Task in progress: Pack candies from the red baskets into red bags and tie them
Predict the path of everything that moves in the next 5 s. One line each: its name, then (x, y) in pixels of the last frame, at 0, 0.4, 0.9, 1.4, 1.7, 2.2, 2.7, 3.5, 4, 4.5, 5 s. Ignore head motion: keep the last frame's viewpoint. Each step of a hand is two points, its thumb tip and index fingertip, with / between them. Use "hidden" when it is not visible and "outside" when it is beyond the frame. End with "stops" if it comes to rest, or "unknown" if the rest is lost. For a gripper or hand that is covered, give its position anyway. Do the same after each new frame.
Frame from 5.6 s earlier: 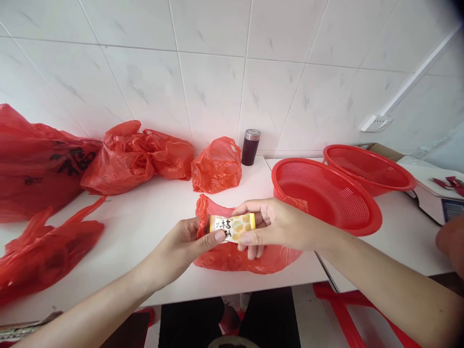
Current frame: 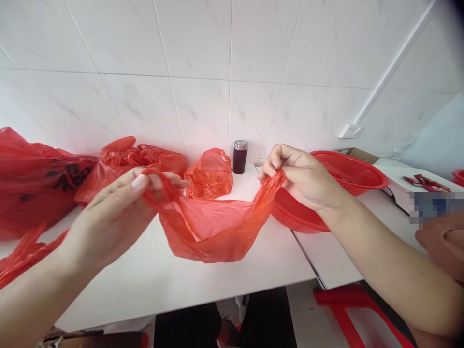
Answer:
red plastic bag: (214, 232) (216, 245) (210, 242) (220, 243) (224, 257) (211, 242) (217, 242) (211, 246) (210, 248) (220, 247) (104, 271)
left hand: (145, 179)/(159, 191) (234, 201)/(224, 209) (214, 198)/(219, 218) (196, 226)/(211, 221) (202, 213)/(215, 207) (178, 232)/(182, 242) (207, 218)/(208, 223) (189, 230)/(191, 235) (189, 233)/(179, 250) (217, 234)/(222, 225) (105, 244)/(107, 243)
right hand: (274, 177)/(281, 169) (214, 183)/(206, 176) (228, 220)/(229, 214) (219, 205)/(208, 205) (214, 213)/(209, 215) (245, 211)/(246, 220) (231, 228)/(232, 231) (230, 234)/(230, 229) (229, 219)/(229, 227) (235, 219)/(236, 223) (239, 216)/(242, 217)

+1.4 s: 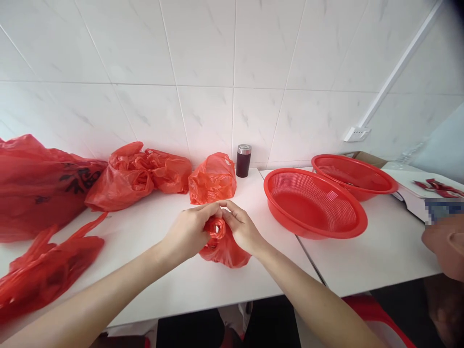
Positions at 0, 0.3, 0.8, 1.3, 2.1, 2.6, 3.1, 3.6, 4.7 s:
red plastic bag: (223, 246) (229, 260) (217, 244) (223, 244) (216, 248) (214, 248) (223, 248) (99, 270) hidden
left hand: (200, 229)/(214, 224) (206, 216)/(218, 211) (182, 235)/(186, 245) (210, 221)/(212, 227) (193, 233)/(194, 239) (192, 236)/(183, 254) (220, 238)/(225, 229) (112, 245)/(114, 245) (219, 243)/(221, 238)
right hand: (222, 209)/(212, 208) (218, 216)/(212, 218) (249, 215)/(249, 225) (234, 232)/(235, 235) (233, 238)/(233, 233) (233, 223)/(232, 231) (238, 223)/(239, 227) (243, 220)/(245, 221) (272, 242)/(269, 245)

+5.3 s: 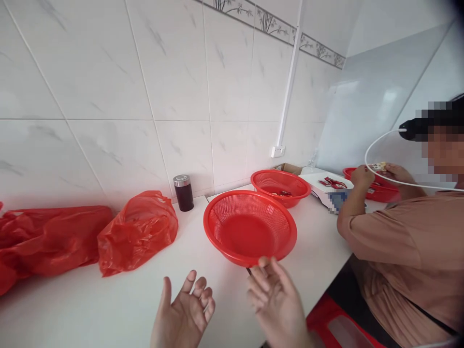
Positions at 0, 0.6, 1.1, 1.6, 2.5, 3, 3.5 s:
red plastic basket: (281, 187) (283, 186) (286, 173) (229, 195) (202, 240) stops
red plastic bag: (138, 232) (138, 232) (138, 232) (138, 232) (126, 265) (73, 344) outside
right hand: (274, 260)/(264, 267) (279, 204)/(284, 202) (293, 197)/(298, 196) (268, 230)/(268, 220) (215, 281)/(218, 268) (65, 344)/(62, 330) outside

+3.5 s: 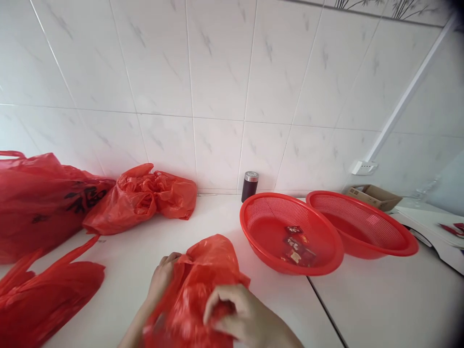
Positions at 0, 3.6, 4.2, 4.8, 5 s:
red plastic bag: (192, 304) hidden (243, 334) (225, 344) (222, 344)
crumpled red plastic bag: (216, 251) (214, 224) stops
bunch of dark red candy packets: (297, 246) (296, 267) (293, 245) (226, 332) (226, 332)
right hand: (216, 327)/(207, 324) (288, 275)/(279, 242) (295, 254)/(288, 245) (238, 277)/(225, 267) (273, 243)/(270, 226)

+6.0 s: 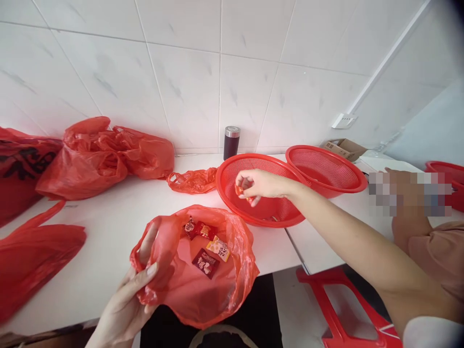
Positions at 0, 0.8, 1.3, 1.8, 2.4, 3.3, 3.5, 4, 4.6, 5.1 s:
red plastic bag: (197, 266) (195, 266) (195, 265) (177, 243) (197, 215) (154, 239) (139, 249) (163, 241) (179, 243) (172, 258)
small orange-red candy: (243, 192) (185, 257) (185, 257) (185, 257) hidden hidden hidden hidden hidden hidden
small pink and gold candy: hidden (265, 219) (220, 205) hidden hidden hidden hidden hidden hidden hidden
left hand: (161, 263)/(157, 227) (157, 267)/(161, 229) (146, 259)/(147, 229) (101, 237)/(99, 217) (95, 159)/(116, 169) (7, 135)/(61, 123) (55, 148)/(107, 108) (161, 167)/(166, 195) (155, 212)/(171, 208) (137, 223)/(141, 237)
right hand: (239, 199)/(237, 192) (270, 231)/(267, 225) (218, 203)/(226, 200) (228, 260)/(249, 249) (251, 171)/(265, 169) (253, 146)/(245, 148) (226, 144)/(212, 148) (179, 181)/(172, 179) (176, 201)/(165, 198) (198, 241)/(212, 248)

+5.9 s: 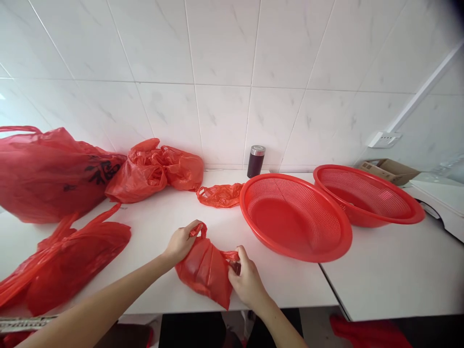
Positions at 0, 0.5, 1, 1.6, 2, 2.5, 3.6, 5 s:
red plastic bag: (207, 269) (207, 257) (202, 257) (205, 258) (205, 258) (201, 256) (203, 265) (103, 263)
left hand: (195, 234)/(203, 233) (195, 234)/(208, 229) (199, 236)/(207, 229) (204, 230)/(214, 220) (196, 231)/(211, 222) (192, 231)/(208, 229) (199, 243)/(202, 242) (60, 235)/(50, 238)
right hand: (230, 269)/(234, 264) (235, 271)/(227, 262) (221, 259)/(217, 251) (221, 257)/(214, 255) (227, 260)/(220, 257) (223, 260)/(217, 263) (230, 247)/(226, 251) (224, 250)/(225, 251)

